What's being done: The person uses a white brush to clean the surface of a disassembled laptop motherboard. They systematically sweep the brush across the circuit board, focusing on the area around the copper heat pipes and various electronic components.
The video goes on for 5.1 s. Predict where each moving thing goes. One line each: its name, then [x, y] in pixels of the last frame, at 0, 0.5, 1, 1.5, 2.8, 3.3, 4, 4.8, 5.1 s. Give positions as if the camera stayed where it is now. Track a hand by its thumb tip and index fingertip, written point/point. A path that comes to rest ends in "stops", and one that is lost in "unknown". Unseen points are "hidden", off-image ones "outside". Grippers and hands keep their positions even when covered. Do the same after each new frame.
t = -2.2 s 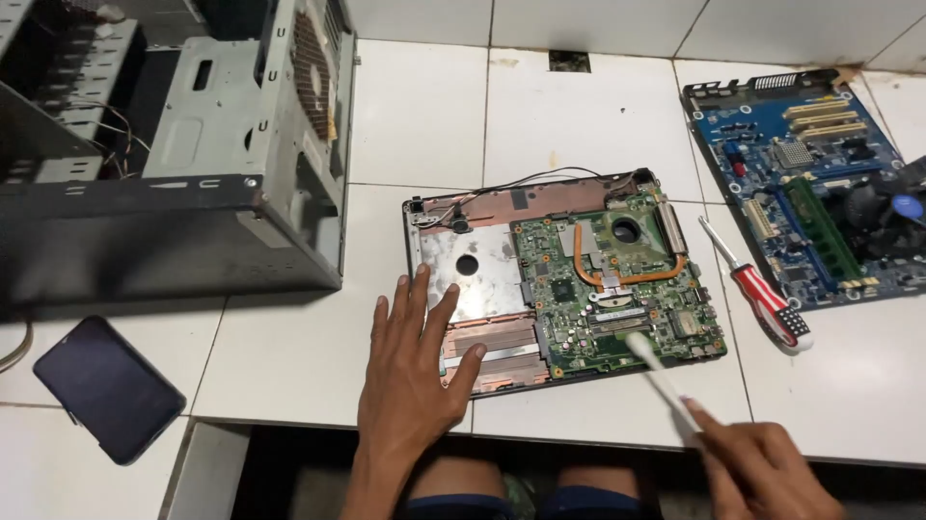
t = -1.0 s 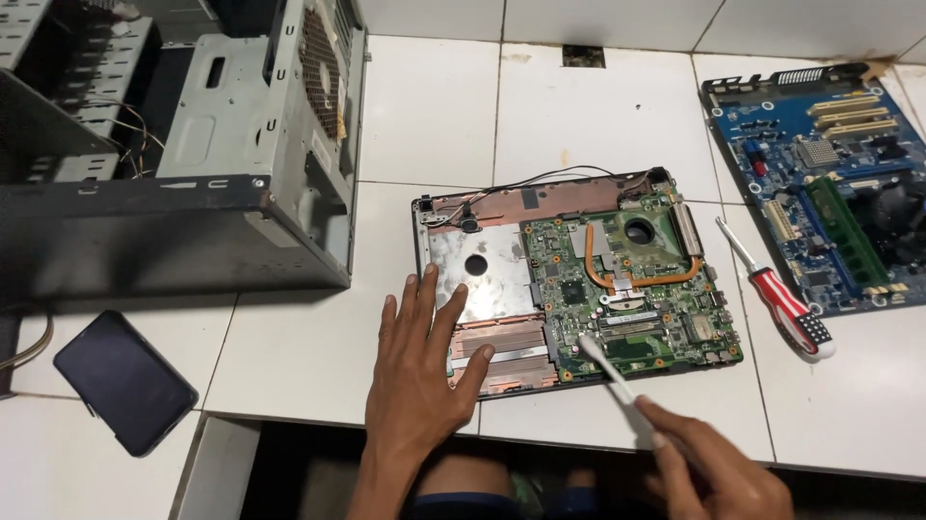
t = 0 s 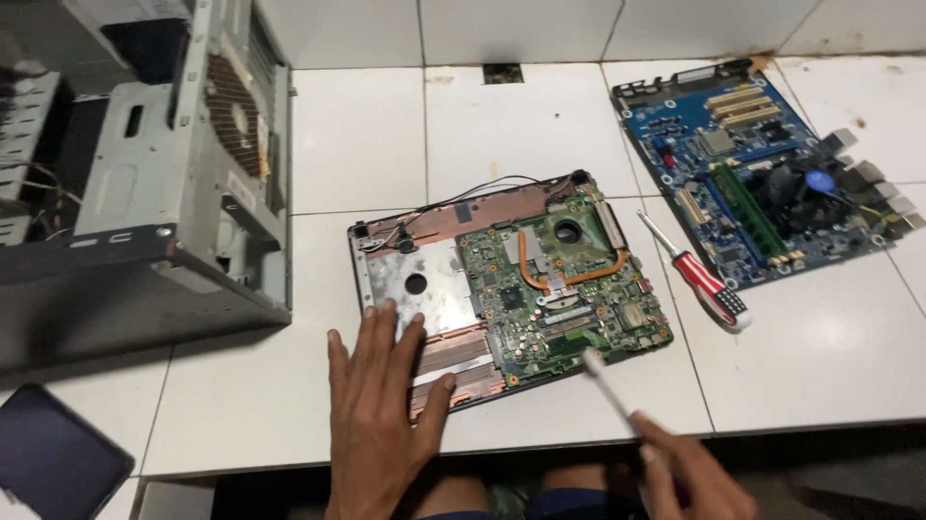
white and purple toothbrush: [619, 403] [609, 406] [634, 386] [587, 391] [601, 381] [624, 377] [614, 369] [543, 278] [578, 205]
open laptop base with green motherboard: [506, 289] [506, 289] [506, 289] [506, 289] [506, 289] [506, 289] [508, 279] [508, 250] [489, 247]
left hand: [450, 376]/[418, 320] [504, 382]/[485, 327] [506, 388]/[482, 328] [508, 387]/[484, 327] [507, 387]/[483, 329] [504, 385]/[485, 328] [497, 382]/[478, 316] [507, 256]/[484, 186] [504, 271]/[455, 195]
right hand: [656, 444]/[636, 420] [640, 449]/[625, 420] [701, 433]/[663, 391] [627, 413]/[609, 388] [632, 397]/[624, 382] [656, 388]/[643, 374] [636, 395]/[634, 367] [563, 332]/[547, 287] [607, 245]/[599, 201]

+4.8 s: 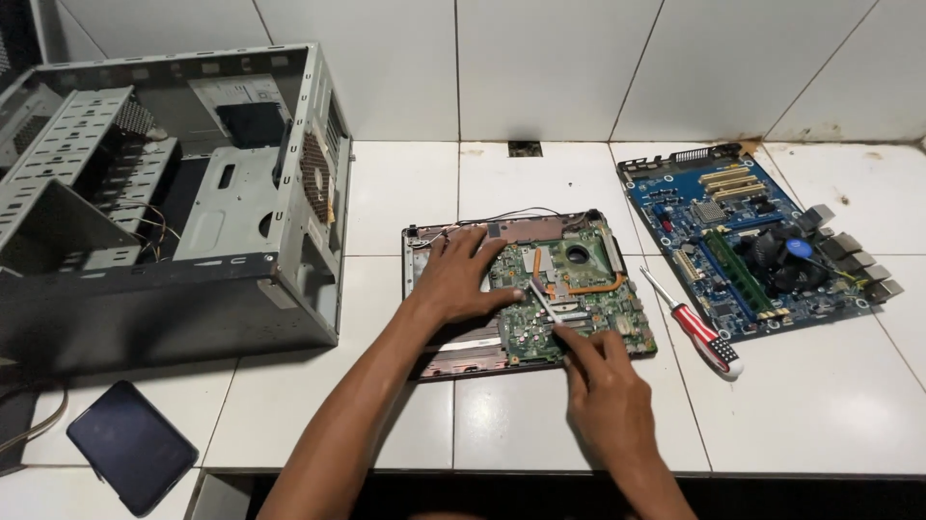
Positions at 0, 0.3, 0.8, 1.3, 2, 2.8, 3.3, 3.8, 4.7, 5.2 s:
white and purple toothbrush: [554, 316] [586, 257] [577, 286] [456, 406] [507, 372] [488, 355] [477, 386] [470, 376] [503, 400] [519, 412]
open laptop base with green motherboard: [525, 293] [509, 290] [500, 274] [500, 288] [520, 291] [523, 293] [533, 308] stops
left hand: [524, 297]/[507, 239] [521, 310]/[482, 245] [421, 352]/[465, 301] [443, 245]/[455, 248] [486, 271]/[489, 248] [437, 249]/[427, 228] [449, 262]/[457, 217] [449, 268]/[457, 234] [454, 262]/[457, 238] [455, 259]/[457, 237]
right hand: [571, 365]/[558, 324] [610, 292]/[603, 255] [597, 303]/[603, 286] [469, 426]/[465, 359] [514, 417]/[507, 381] [491, 414]/[489, 369] [481, 448]/[469, 391] [473, 437]/[468, 387] unknown

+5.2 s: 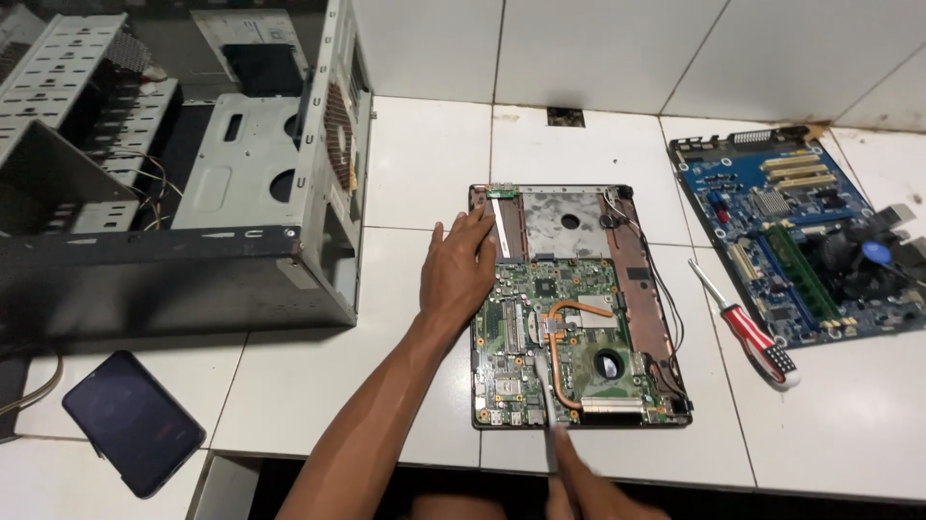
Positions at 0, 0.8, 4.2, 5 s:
white and purple toothbrush: [550, 409] [534, 365] [556, 389] [626, 337]
left hand: [490, 239]/[492, 215] [518, 252]/[498, 214] [516, 253]/[501, 219] [546, 276]/[549, 240]
right hand: [557, 451]/[574, 473] [532, 434]/[533, 381] [555, 451]/[556, 391] [620, 387]/[621, 339]

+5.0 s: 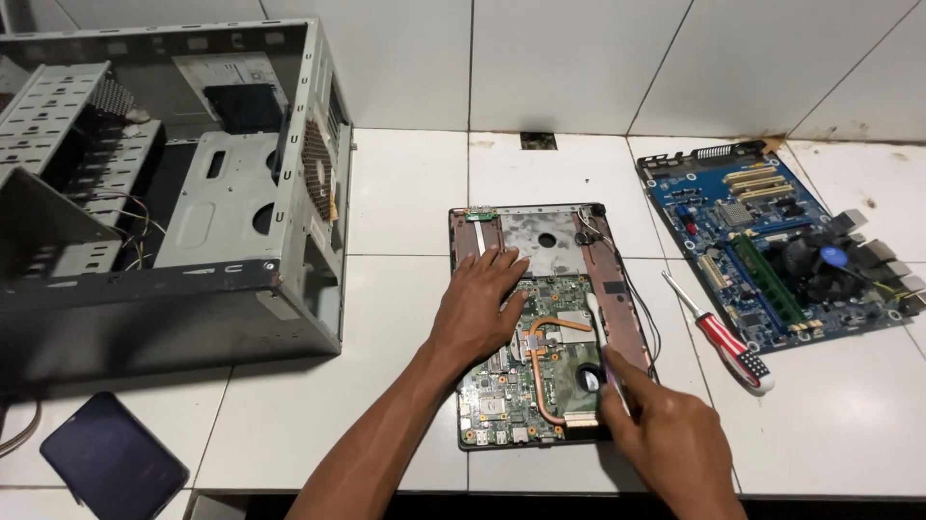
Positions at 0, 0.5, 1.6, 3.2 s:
white and purple toothbrush: [605, 348] [596, 360] [599, 337] [641, 438]
left hand: [525, 292]/[526, 258] [563, 399]/[542, 345] stops
right hand: [602, 397]/[600, 350] [598, 408]/[597, 361] [602, 384]/[600, 339] [772, 499]/[750, 455]

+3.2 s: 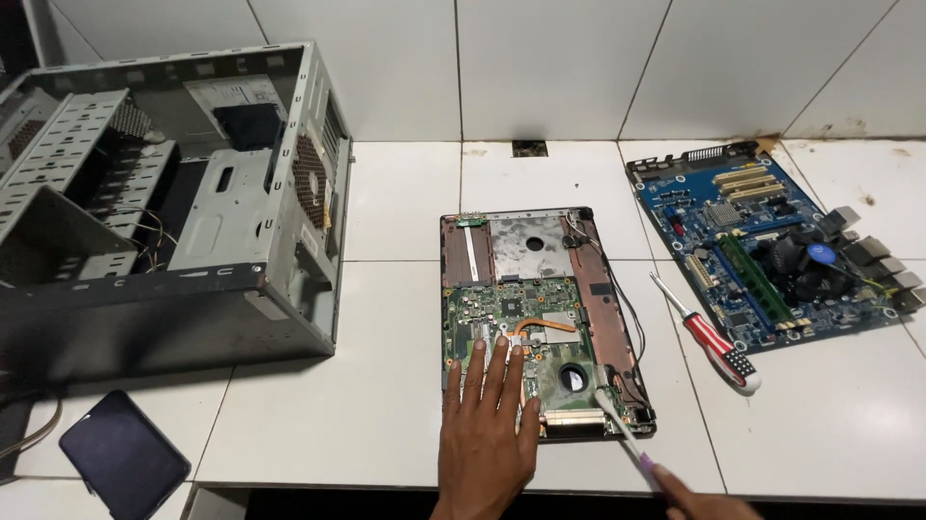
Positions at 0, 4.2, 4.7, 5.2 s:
white and purple toothbrush: [632, 443] hidden [586, 479] [579, 448]
left hand: [539, 403]/[521, 350] [555, 420]/[545, 385] [556, 423]/[545, 386] [511, 407]/[508, 362]

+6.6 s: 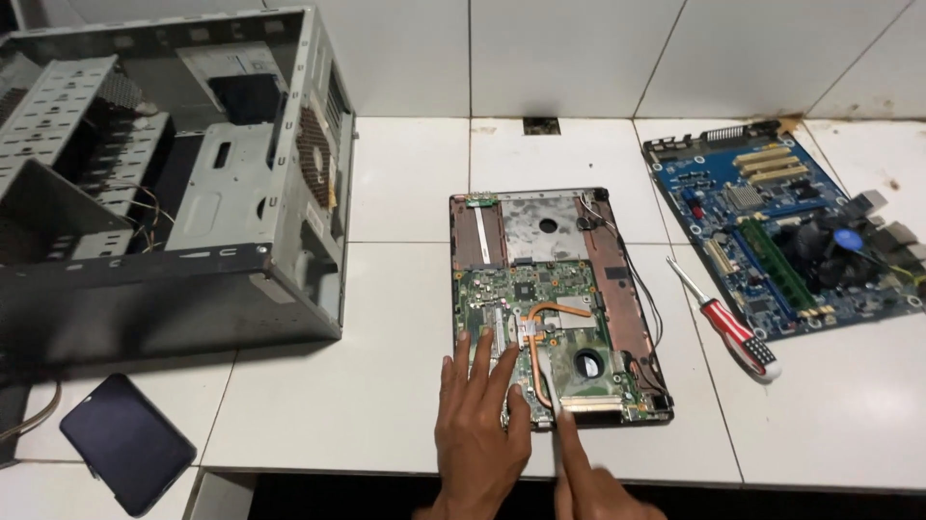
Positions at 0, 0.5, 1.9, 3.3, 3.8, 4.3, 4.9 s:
white and purple toothbrush: [554, 397] [555, 407] [586, 433] [486, 444] [481, 457] [522, 441] [521, 420]
left hand: [514, 387]/[515, 344] [511, 390]/[513, 345] [497, 436]/[475, 353] [484, 429]/[462, 342] [494, 429]/[462, 341] [500, 433]/[462, 341] [500, 436]/[461, 343]
right hand: [548, 498]/[562, 416] [559, 471]/[555, 408] [643, 471]/[596, 419] [490, 480]/[490, 438] [483, 480]/[486, 436] [533, 518]/[541, 450] [548, 483]/[530, 419]

